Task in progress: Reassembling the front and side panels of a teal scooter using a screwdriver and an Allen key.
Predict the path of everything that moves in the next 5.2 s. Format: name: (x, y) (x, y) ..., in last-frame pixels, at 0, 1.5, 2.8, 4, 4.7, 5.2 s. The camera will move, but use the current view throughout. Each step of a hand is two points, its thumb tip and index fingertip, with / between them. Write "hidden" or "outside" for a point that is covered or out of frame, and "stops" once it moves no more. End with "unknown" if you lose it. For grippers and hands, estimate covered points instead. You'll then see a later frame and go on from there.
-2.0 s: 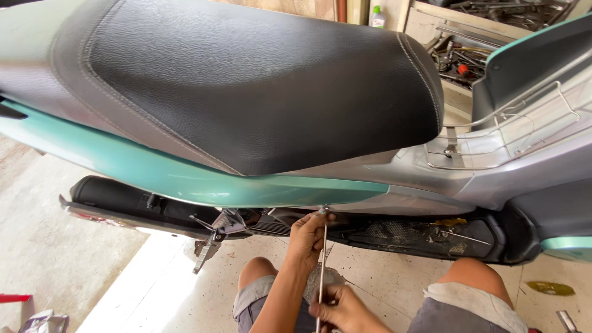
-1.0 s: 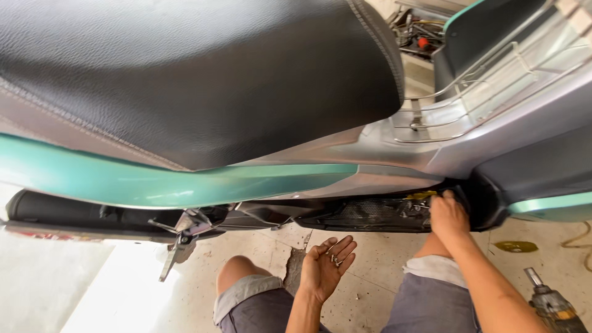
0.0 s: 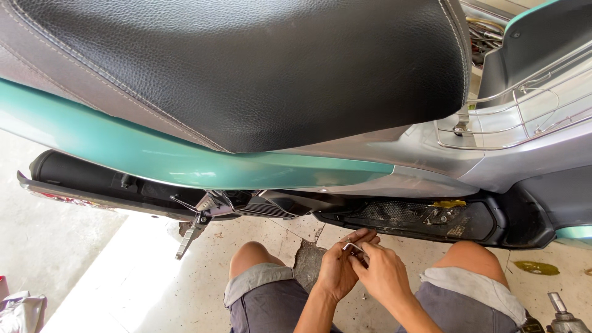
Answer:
silver Allen key: (353, 247) (373, 263) (321, 230) (322, 227) stops
handful of small screws: (348, 257) (335, 241) hidden hidden hidden hidden
left hand: (352, 247)/(366, 236) (340, 237)/(341, 231) (323, 206)/(324, 199) (328, 209)/(325, 214) (329, 205)/(323, 211) (324, 208)/(331, 212)
right hand: (353, 262)/(357, 252) (379, 272)/(369, 264) (322, 233)/(320, 236) (322, 233)/(317, 231) (318, 247)/(315, 256) (329, 247)/(314, 247)

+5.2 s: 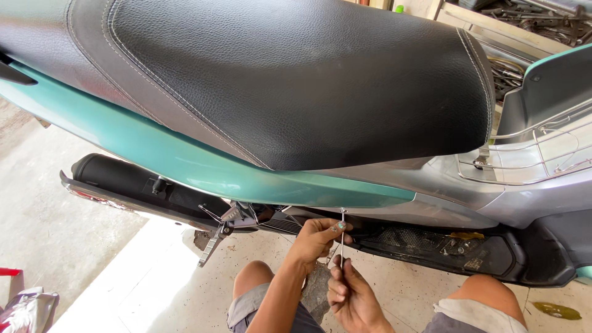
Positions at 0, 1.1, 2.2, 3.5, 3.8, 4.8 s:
silver Allen key: (342, 243) (341, 241) (342, 219) (346, 230) (349, 229) (417, 238)
left hand: (346, 228)/(352, 233) (349, 225)/(346, 231) (349, 226)/(343, 228) (352, 227)/(343, 229) (350, 226)/(341, 228) (347, 265)/(359, 250)
right hand: (348, 267)/(333, 266) (333, 272)/(349, 285) (344, 268)/(350, 272) (343, 264)/(339, 265) (343, 265)/(342, 264) (382, 297)/(375, 284)

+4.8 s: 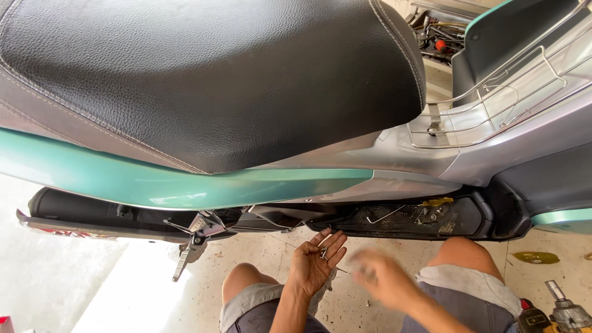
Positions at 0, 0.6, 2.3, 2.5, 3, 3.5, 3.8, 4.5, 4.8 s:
yellow and red screwdriver: (381, 287) hidden hidden (490, 212) (475, 120) (475, 99) stops
left hand: (321, 254)/(331, 237) (324, 241)/(341, 240) (419, 197)/(432, 198) (442, 130)/(462, 133) (472, 64)/(479, 58) (484, 46)/(482, 33) (487, 43)/(484, 31) (484, 48)/(477, 43) (479, 45)/(478, 46)
right hand: (358, 279)/(350, 267) (360, 267)/(356, 260) (456, 279)/(473, 262) (471, 246)/(494, 219) (466, 144)/(478, 127) (467, 119)/(480, 109) (472, 117)/(482, 109) (480, 125)/(479, 119) (481, 133)/(493, 127)

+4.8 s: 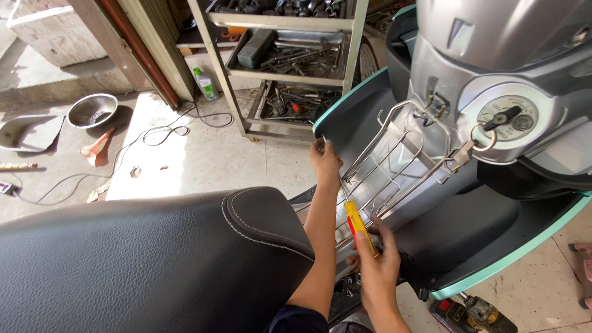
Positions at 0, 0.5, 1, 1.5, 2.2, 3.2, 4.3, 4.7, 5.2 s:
yellow and red screwdriver: (350, 203) (354, 202) (352, 203) (352, 207) (380, 258) (369, 229) (354, 207) (352, 204) (354, 202)
left hand: (328, 144)/(327, 142) (326, 138)/(329, 144) (326, 138)/(329, 141) (324, 137)/(331, 139) (330, 150)/(337, 144) (328, 144)/(335, 139) (327, 142)/(334, 137) (325, 145)/(335, 144) (332, 148)/(339, 153)
right hand: (365, 239)/(370, 224) (365, 240)/(370, 230) (372, 238)/(362, 230) (359, 241)/(367, 227) (385, 291)/(382, 259) (376, 256)/(377, 231) (352, 239)/(359, 209) (352, 232)/(363, 207) (372, 235)/(364, 226)

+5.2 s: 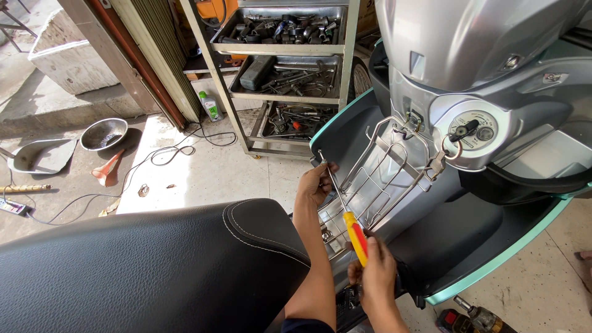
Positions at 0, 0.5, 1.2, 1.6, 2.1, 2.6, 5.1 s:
yellow and red screwdriver: (348, 214) (345, 211) (342, 212) (344, 214) (375, 300) hidden hidden
left hand: (327, 164)/(334, 168) (330, 164)/(332, 170) (329, 163)/(329, 170) (328, 164)/(327, 171) (316, 190)/(325, 193) outside (366, 294)/(356, 295)
right hand: (366, 245)/(359, 237) (370, 237)/(347, 242) (347, 248)/(352, 232) (349, 235)/(351, 238) outside/(386, 312) unknown

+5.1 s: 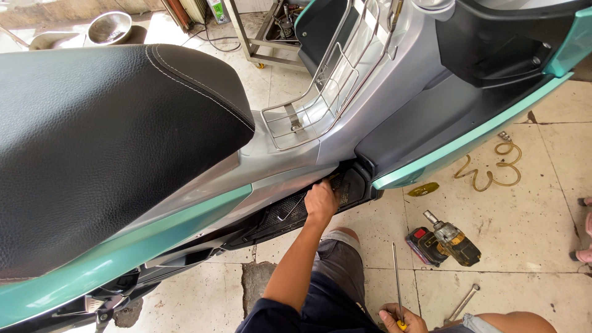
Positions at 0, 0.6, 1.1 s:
yellow and red screwdriver: hidden (383, 267) (366, 271)
yellow packet with small metal parts: (327, 185) (310, 217) hidden
left hand: (337, 196)/(328, 197) (311, 213)/(309, 220) (283, 226)/(283, 212)

